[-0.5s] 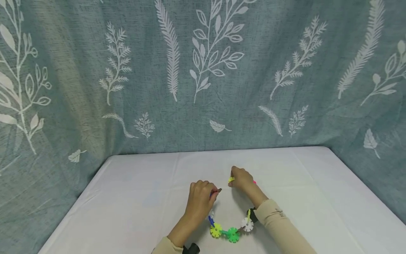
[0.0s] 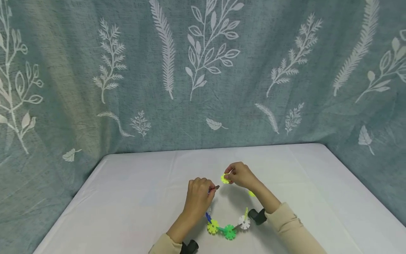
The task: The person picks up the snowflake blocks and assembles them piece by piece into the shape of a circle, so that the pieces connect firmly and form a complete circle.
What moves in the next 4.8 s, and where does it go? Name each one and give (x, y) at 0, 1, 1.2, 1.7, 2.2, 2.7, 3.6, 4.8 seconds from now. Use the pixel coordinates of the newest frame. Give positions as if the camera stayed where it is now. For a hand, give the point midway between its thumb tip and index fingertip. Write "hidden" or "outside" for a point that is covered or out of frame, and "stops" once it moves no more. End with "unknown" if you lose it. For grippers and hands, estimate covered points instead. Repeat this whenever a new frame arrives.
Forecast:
chain of multicolored snowflake blocks: (213, 226) (212, 226) (209, 226) (212, 228) (214, 231) (220, 234) (219, 233) (226, 232)
neon yellow snowflake block: (225, 179) (221, 184) (220, 185) (220, 186) (219, 188) (215, 190) stops
pink snowflake block: (250, 180) (250, 180) (250, 180) (250, 180) (249, 181) (247, 181) (227, 184) (222, 185)
right hand: (216, 175) (214, 180) (213, 181) (213, 181) (221, 176) (241, 177) (220, 182) (215, 185)

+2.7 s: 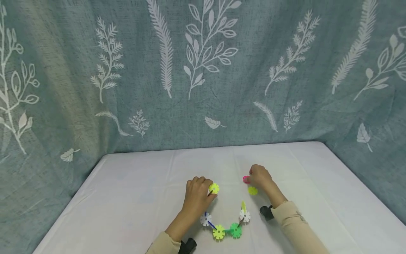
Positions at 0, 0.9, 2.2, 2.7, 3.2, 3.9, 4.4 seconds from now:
chain of multicolored snowflake blocks: (219, 232) (219, 231) (225, 230) stops
pink snowflake block: (246, 179) (225, 183) (221, 184) (220, 186) (213, 187) stops
neon yellow snowflake block: (252, 190) (252, 190) (252, 190) (252, 190) (252, 190) (230, 182) (220, 183)
right hand: (240, 175) (219, 181) (214, 183) (213, 184) unknown

